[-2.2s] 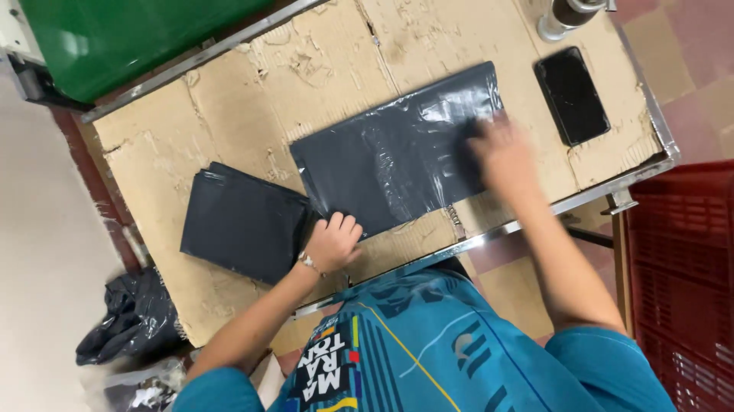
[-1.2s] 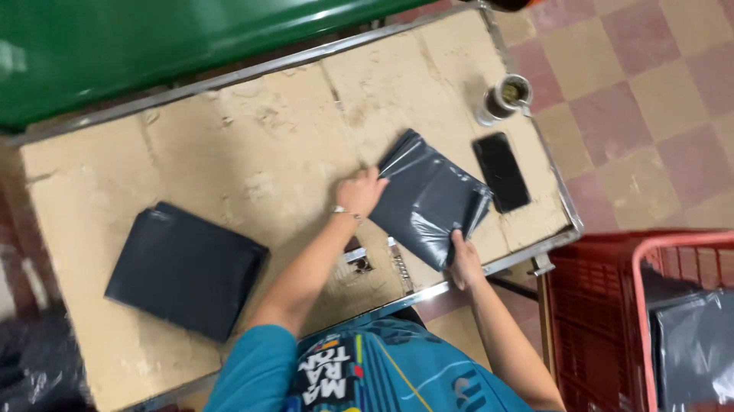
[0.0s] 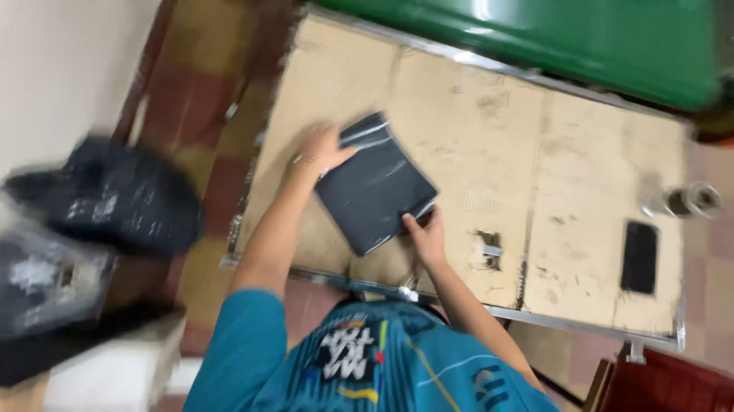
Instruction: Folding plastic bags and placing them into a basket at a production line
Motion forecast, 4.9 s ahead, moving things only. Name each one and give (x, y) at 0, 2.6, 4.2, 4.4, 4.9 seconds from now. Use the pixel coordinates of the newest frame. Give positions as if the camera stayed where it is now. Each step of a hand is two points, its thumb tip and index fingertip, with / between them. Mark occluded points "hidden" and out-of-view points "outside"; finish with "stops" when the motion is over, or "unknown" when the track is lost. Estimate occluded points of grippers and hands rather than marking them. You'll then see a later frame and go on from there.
black plastic bag: (374, 185) outside hidden hidden hidden
left hand: (355, 150)/(336, 137) (551, 389)/(550, 382) (390, 202)/(378, 214) (402, 203)/(388, 215) (416, 88)/(417, 101)

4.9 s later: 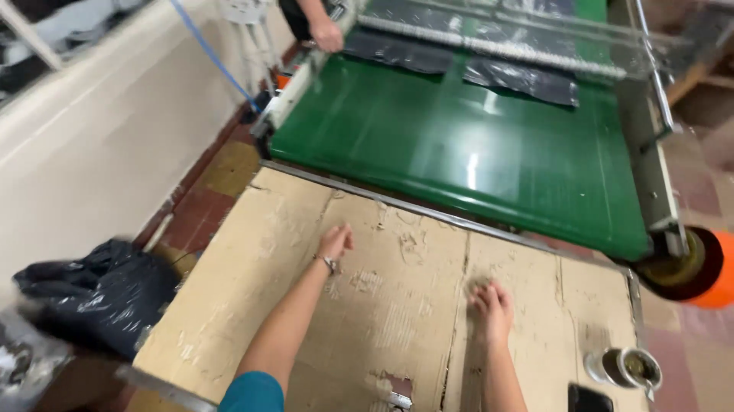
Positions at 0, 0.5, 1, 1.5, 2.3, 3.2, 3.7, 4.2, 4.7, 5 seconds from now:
black plastic bag: (401, 40) (401, 40) (322, 167) (212, 333) (285, 287) (306, 274) (303, 281) (289, 327) (279, 340) (280, 340)
black plastic bag: (523, 66) (523, 66) (480, 221) (487, 310) stops
left hand: (348, 227)/(350, 237) (327, 180)/(338, 188) (274, 248)/(278, 248) unknown
right hand: (489, 287)/(490, 282) (496, 221)/(480, 218) (424, 340)/(414, 335) outside/(314, 410) (378, 302)/(381, 300) (376, 235)/(384, 209) (369, 245)/(372, 239) (358, 383)/(355, 372) (270, 329)/(288, 295) (308, 342)/(328, 311)

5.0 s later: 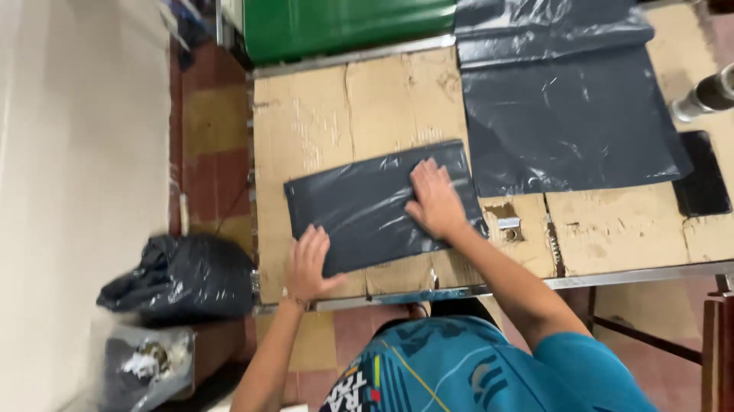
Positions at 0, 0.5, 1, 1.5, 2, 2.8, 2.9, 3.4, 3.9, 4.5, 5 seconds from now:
black plastic bag: (382, 208) (395, 227) (361, 223) (357, 218) stops
black plastic bag: (562, 92) (562, 92) (562, 92) (582, 59) (602, 50) (613, 174) (562, 150) (530, 146) (533, 144) (552, 181) (544, 196)
left hand: (346, 264)/(328, 233) (356, 218)/(364, 237) (333, 202)/(313, 183) (512, 176)/(515, 152) (543, 155)/(545, 143) (484, 101)/(493, 123) (423, 60)/(471, 77) (449, 125)/(430, 120) (531, 151)/(526, 142) (460, 126)/(455, 141) (482, 183)/(472, 156)
right hand: (398, 207)/(405, 171) (415, 274)/(410, 277) (540, 212)/(527, 208) (604, 174)/(598, 171) (590, 190)/(583, 172) (706, 169)/(716, 157) (651, 103)/(661, 94) (603, 83)/(618, 77) (587, 85)/(611, 74) (637, 198)/(636, 191) (613, 203)/(604, 185)

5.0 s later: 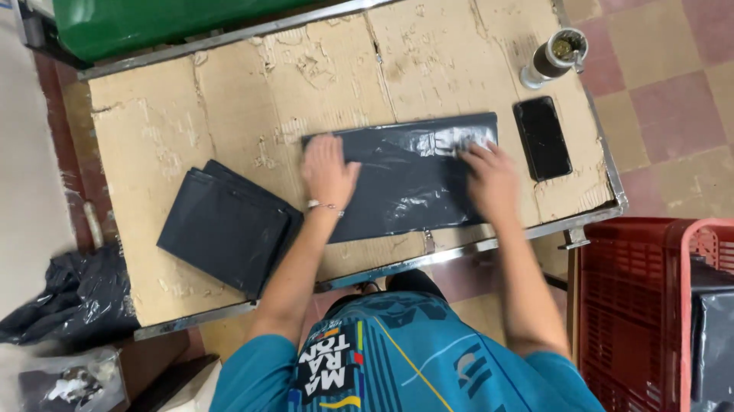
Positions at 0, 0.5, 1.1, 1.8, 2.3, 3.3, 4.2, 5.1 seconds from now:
black plastic bag: (401, 177) (404, 176) (456, 184) (470, 187) (440, 212) (219, 221) (210, 234) outside
left hand: (354, 166)/(336, 140) (368, 241)/(361, 224) (412, 153)/(407, 162) (449, 166)/(437, 156) (393, 227)/(388, 204) (160, 223)/(178, 212) (202, 192)/(190, 181) (522, 343)/(525, 334)
right hand: (466, 175)/(457, 159) (404, 220)/(405, 184) (485, 226)/(478, 228) (509, 200)/(514, 199) (461, 203)/(468, 191) (284, 231)/(292, 213) (211, 286)/(216, 241) outside

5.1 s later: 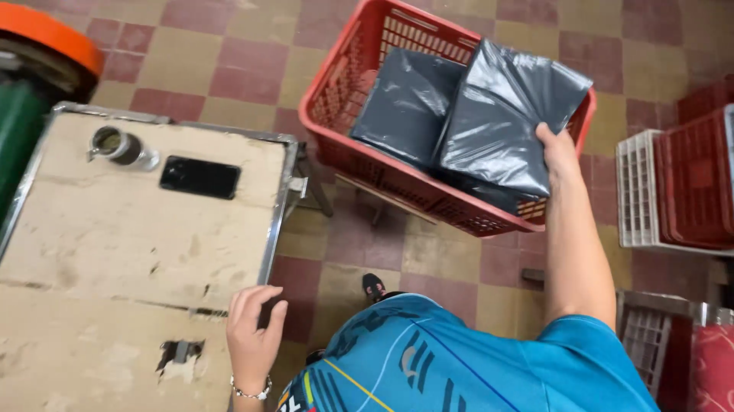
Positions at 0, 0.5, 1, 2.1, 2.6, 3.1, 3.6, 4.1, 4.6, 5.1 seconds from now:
black plastic bag: (510, 120) (507, 167) hidden hidden hidden hidden hidden hidden hidden hidden
left hand: (282, 301)/(281, 292) (306, 271)/(304, 266) (252, 346)/(254, 347) outside outside outside outside outside outside outside
right hand: (536, 126)/(538, 115) (523, 177)/(522, 186) unknown

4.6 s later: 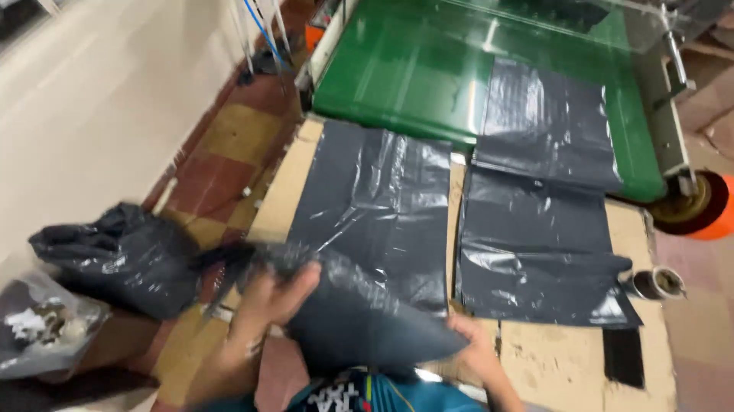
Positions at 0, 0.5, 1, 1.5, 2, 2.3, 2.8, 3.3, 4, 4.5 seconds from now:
black plastic bag: (361, 252) (372, 205) (378, 194) (383, 192) (388, 216) (379, 242) (381, 247) (370, 279) (349, 263) (347, 257)
black plastic bag: (541, 195) (541, 195) (541, 195) (541, 195) (541, 195) (541, 195) (541, 195) (541, 195) (541, 195) (566, 213)
left hand: (318, 269)/(311, 260) (297, 263)/(277, 268) (350, 240)/(338, 222) (395, 237)/(392, 216) (317, 227)/(337, 210) (312, 215)/(300, 203) (355, 261)/(348, 227) (336, 330)/(328, 328) (338, 240)/(337, 211) (488, 288)/(496, 265)
right hand: (443, 331)/(446, 332) (430, 246)/(439, 246) (438, 235)/(454, 232) (430, 157)/(441, 166) (439, 255)/(437, 250) (445, 307)/(432, 293) (375, 248)/(389, 221) (341, 341)/(340, 315) (501, 329)/(513, 301) (528, 290)/(531, 294)

